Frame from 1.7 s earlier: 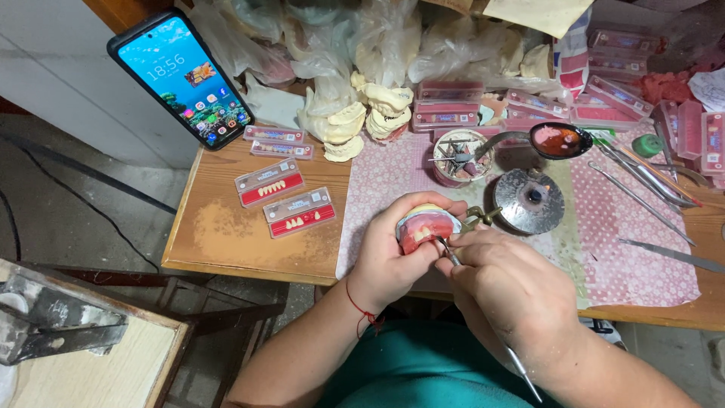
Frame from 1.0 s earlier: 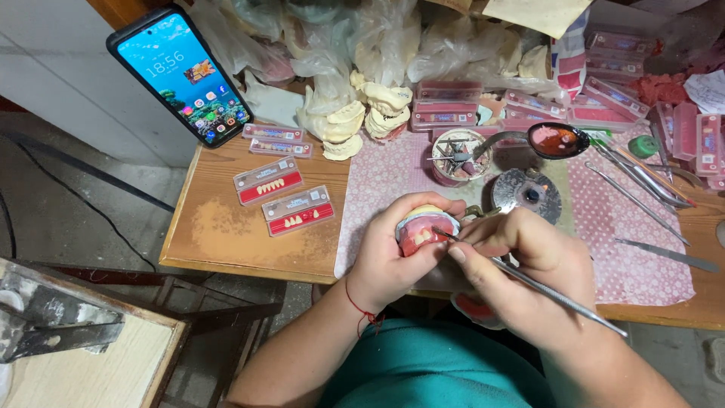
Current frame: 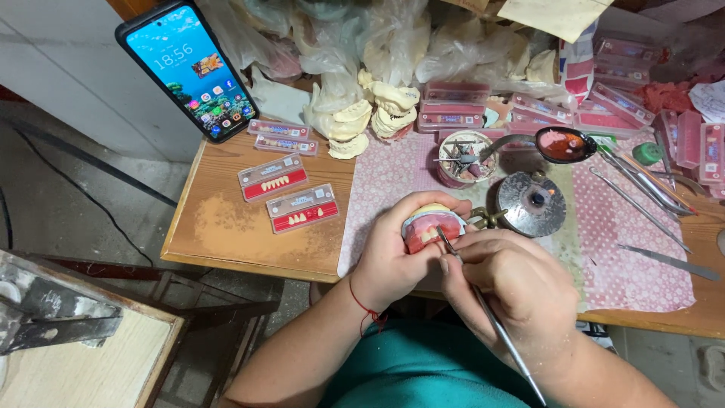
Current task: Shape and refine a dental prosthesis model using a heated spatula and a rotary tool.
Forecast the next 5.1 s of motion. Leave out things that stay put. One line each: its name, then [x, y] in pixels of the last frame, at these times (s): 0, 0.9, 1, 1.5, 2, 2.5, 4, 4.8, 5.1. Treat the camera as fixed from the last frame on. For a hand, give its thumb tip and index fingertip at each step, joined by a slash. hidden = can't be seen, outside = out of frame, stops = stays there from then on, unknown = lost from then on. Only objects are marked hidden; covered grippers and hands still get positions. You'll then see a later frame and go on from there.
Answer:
hinged articulator with red wax dental casts: [433, 231] [434, 231] [435, 231] [435, 231] [434, 230] [435, 231] [464, 256] [461, 243] [463, 247]
metal wax spatula: [492, 317] [495, 320] [496, 319] [498, 314] [493, 312] [512, 315] [718, 215] outside [709, 181]
left hand: [445, 246]/[459, 208] [446, 247]/[459, 208] [444, 246]/[458, 208] [448, 245]/[459, 208] [444, 243]/[459, 207] [456, 241]/[458, 205] [455, 238]/[459, 206] [460, 235]/[491, 192] [468, 241]/[495, 193]
right hand: [445, 261]/[465, 282] [449, 264]/[470, 286] [449, 265]/[473, 287] [457, 272]/[477, 280] [454, 267]/[467, 277] [461, 253]/[481, 278] [623, 168]/[685, 193] [701, 140]/[677, 112] [664, 165]/[641, 149]

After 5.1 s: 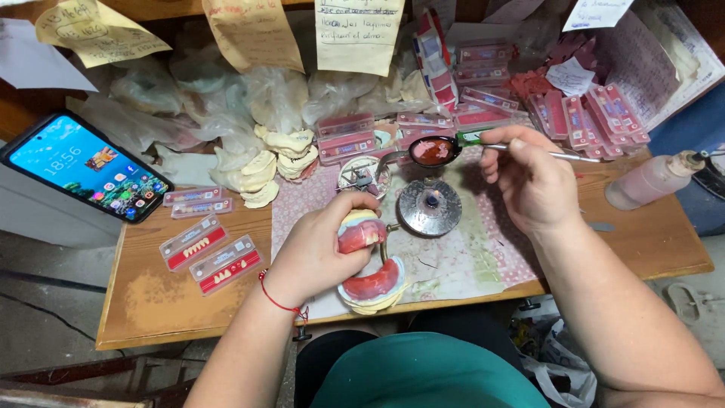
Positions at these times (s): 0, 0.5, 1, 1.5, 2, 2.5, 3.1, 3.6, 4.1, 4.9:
metal wax spatula: [532, 152] [523, 153] [519, 154] [531, 156] [500, 214] [482, 227] [482, 227] [482, 227] hidden hidden
left hand: [365, 253]/[377, 204] [370, 251]/[375, 205] [370, 252]/[375, 205] [368, 252]/[374, 208] [320, 274]/[296, 225] [173, 274]/[175, 265] [227, 267]/[229, 280] [225, 272]/[226, 274] outside outside
right hand: [510, 145]/[492, 135] [508, 151]/[505, 147] [506, 152]/[501, 146] [519, 152]/[511, 147] [506, 221]/[507, 214] [451, 262]/[453, 252] [230, 339]/[252, 302] [225, 347]/[242, 297] outside outside

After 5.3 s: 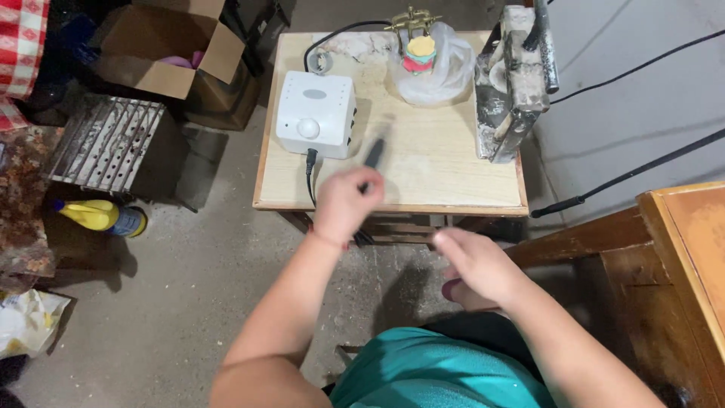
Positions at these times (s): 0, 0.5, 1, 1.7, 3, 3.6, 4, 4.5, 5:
black corded rotary handpiece: [373, 159] [516, 244] [539, 264] [563, 277] [565, 280] [563, 278] [568, 281] stops
small artificial tooth: hidden hidden hidden [551, 266] [554, 271] [553, 272] [559, 278] [558, 280] [559, 284]
left hand: [385, 188]/[387, 187] [360, 157]/[363, 158] [386, 159]/[385, 161] [561, 271]/[558, 259] [562, 271]/[561, 265] [562, 273]/[560, 266] [569, 277]/[566, 270] [567, 278]/[567, 271] [570, 283]/[566, 279]
right hand: [437, 234]/[434, 241] [522, 213]/[503, 213] [550, 230]/[518, 253] [535, 276]/[541, 285] [540, 274]/[546, 290] [540, 278]/[543, 287] [544, 278]/[547, 293] [540, 280]/[551, 295] [540, 290]/[549, 294]

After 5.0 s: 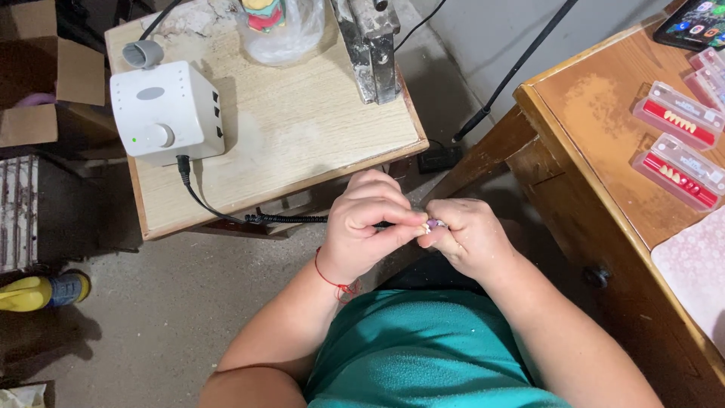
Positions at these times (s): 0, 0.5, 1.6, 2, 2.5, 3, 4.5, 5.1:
black corded rotary handpiece: [438, 224] [441, 224] [469, 214] [461, 214] [456, 210] [445, 190] [303, 175] hidden
small artificial tooth: [425, 228] [424, 228] [419, 208] hidden hidden hidden hidden hidden
left hand: [429, 225]/[424, 223] [427, 225]/[422, 223] [417, 214]/[420, 209] [418, 222]/[423, 218] [400, 220]/[402, 212] [224, 154]/[230, 151] [433, 219]/[434, 211] outside
right hand: [416, 238]/[436, 234] [415, 235]/[437, 233] [424, 218]/[421, 218] [422, 225]/[423, 230] [432, 220]/[427, 215] [416, 199]/[427, 194] [605, 368]/[608, 344] outside

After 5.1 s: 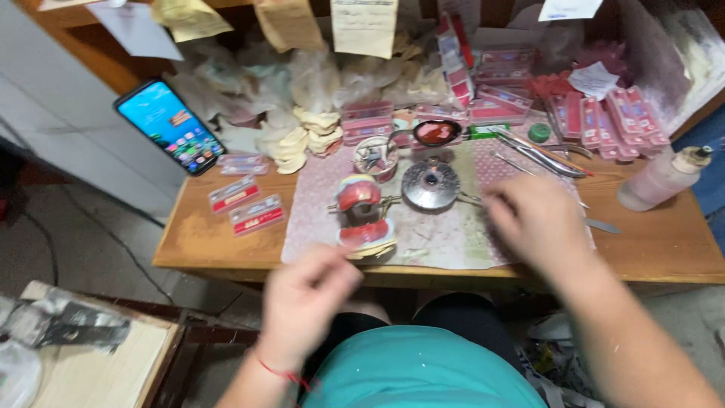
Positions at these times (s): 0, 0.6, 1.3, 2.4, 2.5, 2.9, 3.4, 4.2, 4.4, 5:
hinged articulator with red wax dental casts: [364, 216] [362, 211] [372, 239] [371, 241] [372, 245] [371, 248] [369, 243] stops
metal wax spatula: [473, 201] [473, 186] [472, 169] [473, 139] [456, 155] [428, 179] [464, 159] [464, 162] [465, 163] [459, 163]
left hand: [353, 269]/[355, 248] [357, 191]/[353, 165] [383, 185]/[392, 173] [383, 197]/[391, 204] [384, 200]/[397, 201] [383, 202]/[400, 197] [377, 197]/[390, 200] stops
right hand: [484, 208]/[487, 200] [510, 210]/[500, 203] [488, 171]/[465, 165] [490, 142]/[480, 142] [482, 156]/[468, 157] [452, 188]/[438, 187] [487, 155]/[472, 159] [483, 157]/[471, 163] stops

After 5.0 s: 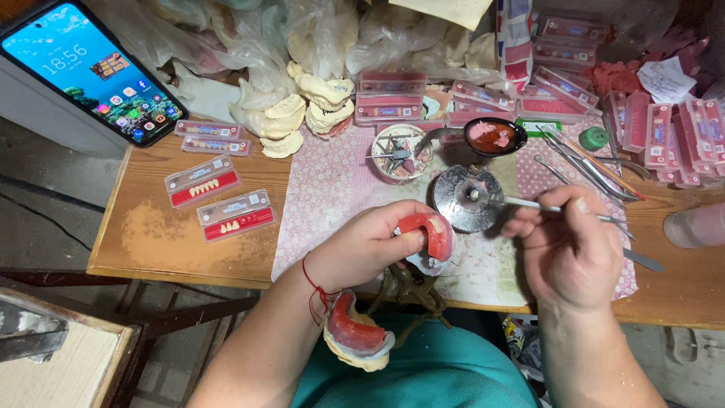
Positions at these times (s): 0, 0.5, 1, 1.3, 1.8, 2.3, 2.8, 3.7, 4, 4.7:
metal wax spatula: [549, 209] [507, 237] [514, 238] [577, 180] [570, 164] [512, 229] [512, 234] [515, 236] [515, 237] [521, 234]
left hand: [428, 237]/[440, 240] [431, 238]/[445, 228] [435, 239]/[448, 229] [430, 241]/[443, 252] [429, 237]/[443, 242] [427, 236]/[444, 224] [427, 238]/[444, 230] [426, 240]/[445, 230] [426, 241]/[443, 228] [427, 237]/[442, 236]
right hand: [576, 203]/[547, 204] [538, 232]/[506, 230] [549, 227]/[512, 231] [594, 176]/[563, 173] [601, 161]/[571, 158] [542, 223]/[514, 223] [539, 233]/[513, 231] [541, 234]/[517, 233] stops

